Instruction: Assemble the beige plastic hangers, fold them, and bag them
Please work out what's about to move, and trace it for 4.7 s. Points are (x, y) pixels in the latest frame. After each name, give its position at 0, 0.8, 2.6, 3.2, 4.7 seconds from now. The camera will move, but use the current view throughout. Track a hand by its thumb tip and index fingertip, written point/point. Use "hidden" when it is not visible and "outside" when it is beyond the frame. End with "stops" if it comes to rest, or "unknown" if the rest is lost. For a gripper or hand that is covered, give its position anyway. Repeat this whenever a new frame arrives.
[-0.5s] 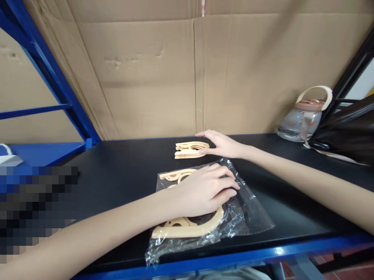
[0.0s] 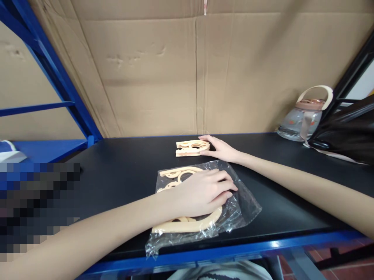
folded beige plastic hanger: (194, 145) (198, 134) hidden (232, 173) (213, 176)
clear plastic bag with beige hangers: (202, 205) (200, 204) (204, 201) (194, 198) (187, 209)
left hand: (231, 193)/(236, 192) (209, 191)/(216, 177) (224, 195)/(237, 196) (222, 206)/(227, 204) (224, 214)/(230, 208)
right hand: (200, 153)/(198, 139) (203, 142)/(205, 138) unknown

